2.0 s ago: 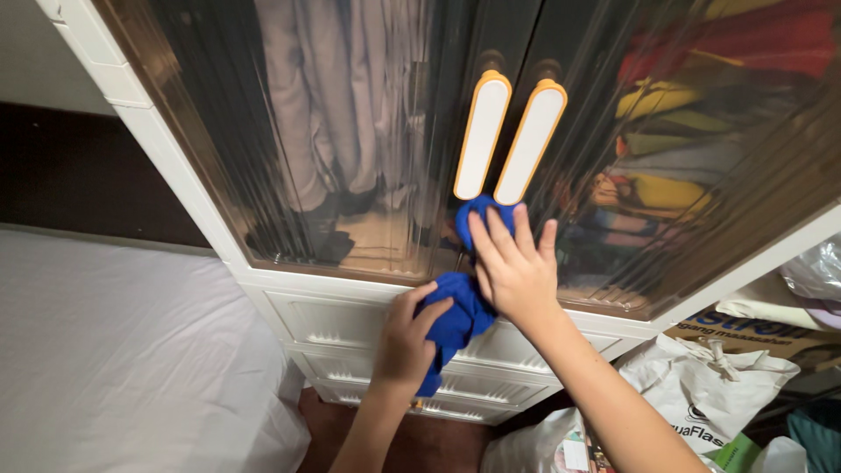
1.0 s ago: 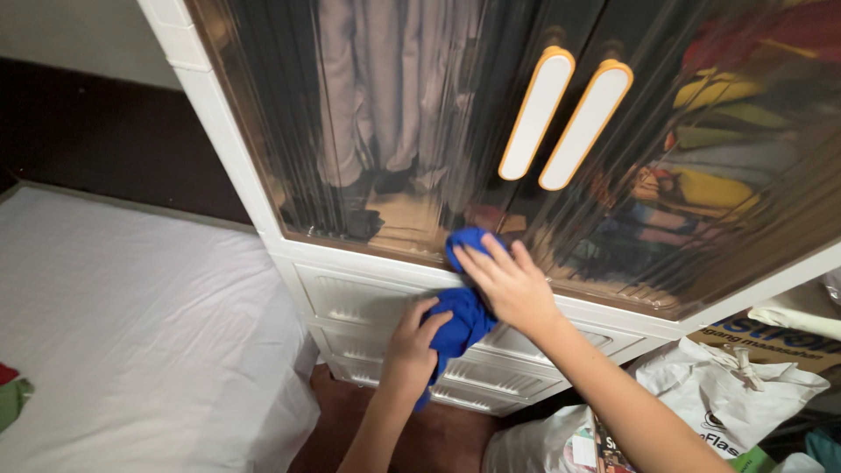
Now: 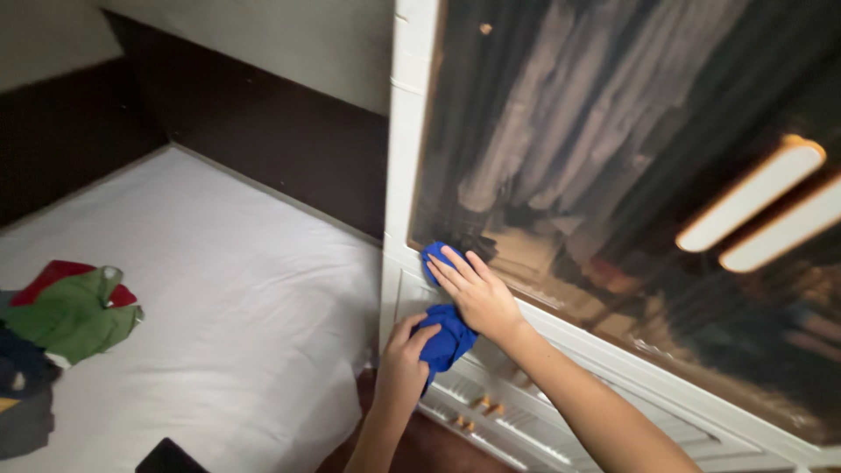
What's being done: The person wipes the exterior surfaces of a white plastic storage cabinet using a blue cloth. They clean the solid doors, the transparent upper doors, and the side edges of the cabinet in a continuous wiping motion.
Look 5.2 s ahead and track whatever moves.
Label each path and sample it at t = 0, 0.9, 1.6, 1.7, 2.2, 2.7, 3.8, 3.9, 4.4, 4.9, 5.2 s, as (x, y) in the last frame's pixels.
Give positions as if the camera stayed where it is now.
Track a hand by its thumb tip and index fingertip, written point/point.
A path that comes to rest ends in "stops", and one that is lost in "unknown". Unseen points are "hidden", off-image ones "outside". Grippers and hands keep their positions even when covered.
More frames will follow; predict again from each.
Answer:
blue cloth: (447, 328) (404, 231) (402, 106) (404, 75) (433, 37) (425, 163) (420, 284) (422, 288) (437, 282) (462, 220) (482, 168)
left hand: (419, 355)/(435, 326) (394, 273)/(394, 243) (354, 169)/(369, 115) (353, 143)/(367, 84) (379, 138)/(389, 81) (387, 215)/(399, 182) (391, 300)/(413, 276) (393, 303)/(415, 279) (398, 302)/(419, 279) (404, 254)/(426, 230) (408, 229)/(435, 193)
right hand: (455, 296)/(431, 260) (400, 190)/(371, 146) outside outside outside (427, 93)/(416, 24) (436, 263)/(412, 227) (438, 272)/(415, 236) (455, 268)/(430, 235) (473, 169)/(447, 124) (489, 88)/(463, 18)

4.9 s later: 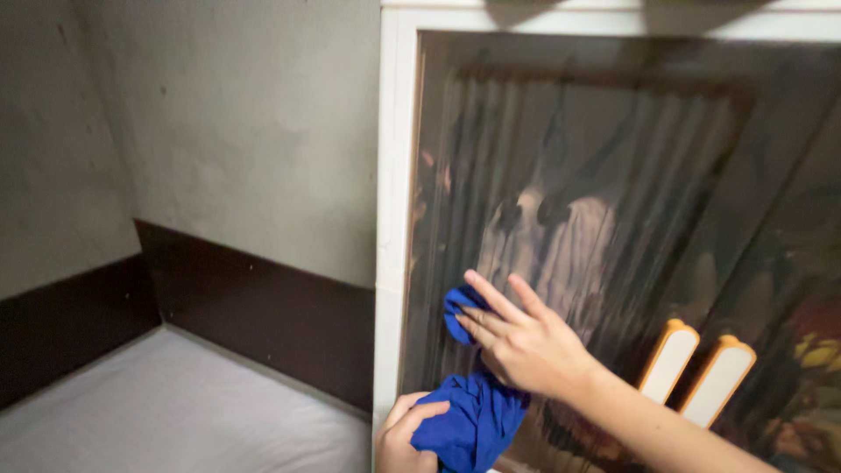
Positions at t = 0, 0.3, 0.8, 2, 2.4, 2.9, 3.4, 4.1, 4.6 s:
blue cloth: (481, 398) (496, 349) (523, 261) (617, 302) (581, 374) (560, 463) outside outside (522, 442)
left hand: (423, 436)/(445, 408) (429, 408)/(453, 370) (452, 347)/(475, 295) (534, 386)/(555, 340) (503, 444)/(525, 395) outside/(517, 445) outside outside outside/(486, 443)
right hand: (489, 350)/(464, 312) (498, 288)/(474, 244) (520, 146)/(502, 86) (647, 216)/(656, 151) (610, 311)/(616, 254) (593, 433)/(588, 371) outside/(560, 466) outside/(491, 449) (529, 385)/(504, 330)

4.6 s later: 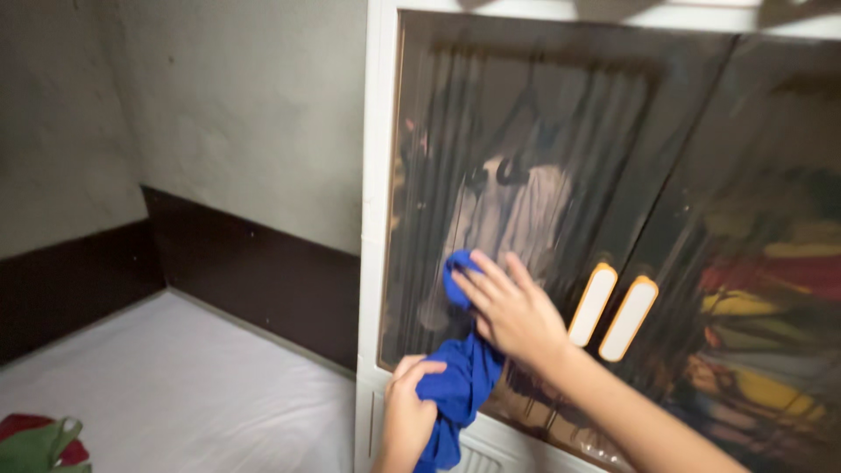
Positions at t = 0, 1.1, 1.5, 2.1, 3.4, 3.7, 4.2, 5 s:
blue cloth: (469, 365) (482, 344) (473, 409) (488, 456) outside outside outside outside
left hand: (422, 403)/(440, 368) (456, 397)/(466, 358) (447, 450)/(462, 422) outside/(471, 455) outside outside outside outside
right hand: (478, 318)/(456, 271) (475, 261)/(452, 210) (472, 350)/(441, 312) (496, 421)/(466, 383) outside/(616, 440) outside outside outside

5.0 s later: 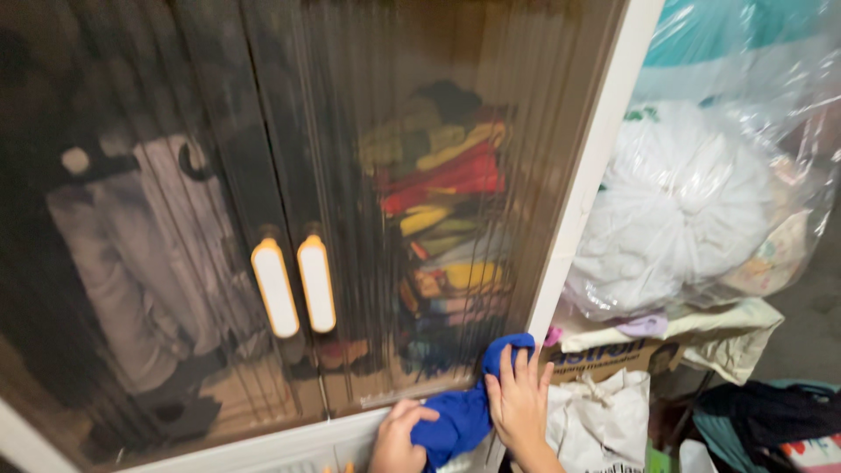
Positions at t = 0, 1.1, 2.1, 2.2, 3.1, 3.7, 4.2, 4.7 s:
blue cloth: (464, 410) (522, 193) (394, 187) (369, 194) (370, 338) (359, 278) (367, 325) (379, 313)
left hand: (412, 441)/(431, 418) (447, 266)/(477, 227) (362, 266)/(372, 230) (350, 269)/(353, 235) (373, 370)/(374, 348) (351, 353)/(349, 326) (333, 384)/(355, 338) (338, 356)/(355, 309)
right hand: (489, 377)/(508, 346) (557, 74)/outside (324, 9)/outside (269, 20)/outside (313, 287)/(305, 223) (292, 158)/(301, 60) (334, 248)/(340, 180) (360, 231)/(353, 171)

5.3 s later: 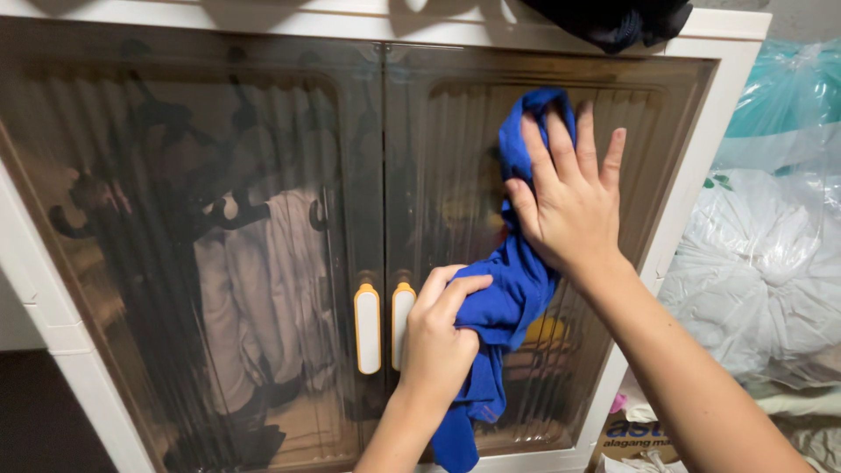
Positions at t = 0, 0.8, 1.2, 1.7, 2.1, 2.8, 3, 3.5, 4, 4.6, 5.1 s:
blue cloth: (513, 284) (543, 351) (566, 289) (553, 366) (581, 290) (553, 405) (537, 442) outside outside (521, 429) (510, 460)
left hand: (459, 324)/(485, 278) (496, 384)/(529, 350) (513, 344)/(542, 301) (509, 386)/(542, 356) (521, 353)/(551, 312) (507, 431)/(535, 399) (495, 461)/(522, 432) outside/(499, 472) outside outside/(498, 451) outside/(496, 472)
right hand: (509, 182)/(528, 118) (538, 279)/(545, 231) (579, 176)/(610, 119) (557, 315)/(573, 272) (597, 185)/(635, 130) (561, 341)/(587, 301) (549, 390)/(571, 354) (535, 468)/(551, 433) outside/(516, 459) (528, 351)/(558, 315) (496, 407)/(492, 374)

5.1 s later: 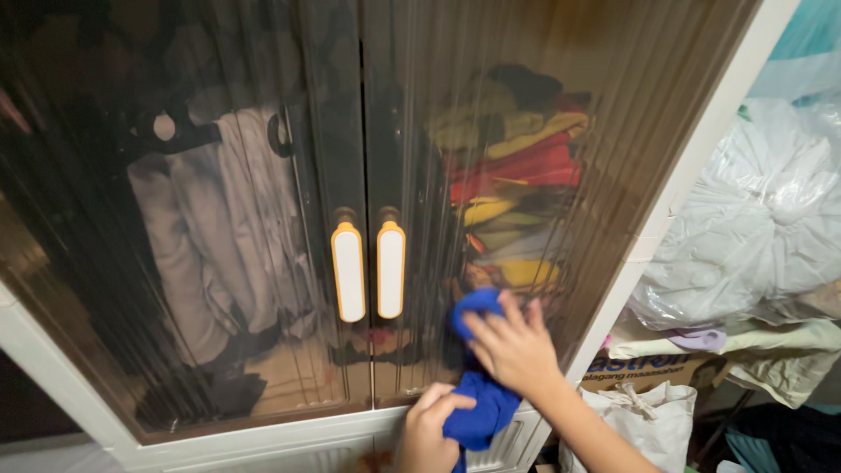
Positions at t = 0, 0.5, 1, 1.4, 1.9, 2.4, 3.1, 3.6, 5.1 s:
blue cloth: (484, 393) (468, 437) (454, 353) (447, 382) (446, 443) (432, 376) (429, 438) (432, 457) (520, 434)
left hand: (446, 432)/(469, 404) (434, 458)/(455, 437) (409, 418)/(429, 377) (411, 435)/(428, 401) (415, 462)/(432, 437) (401, 447)/(414, 415) outside/(414, 442) outside/(423, 451) (486, 459)/(503, 426)
right hand: (471, 342)/(467, 311) (472, 398)/(443, 370) (459, 266)/(457, 223) (444, 302)/(432, 271) (455, 401)/(419, 381) (429, 301)/(429, 260) (433, 383)/(404, 360) (436, 414)/(405, 388) (540, 394)/(561, 361)

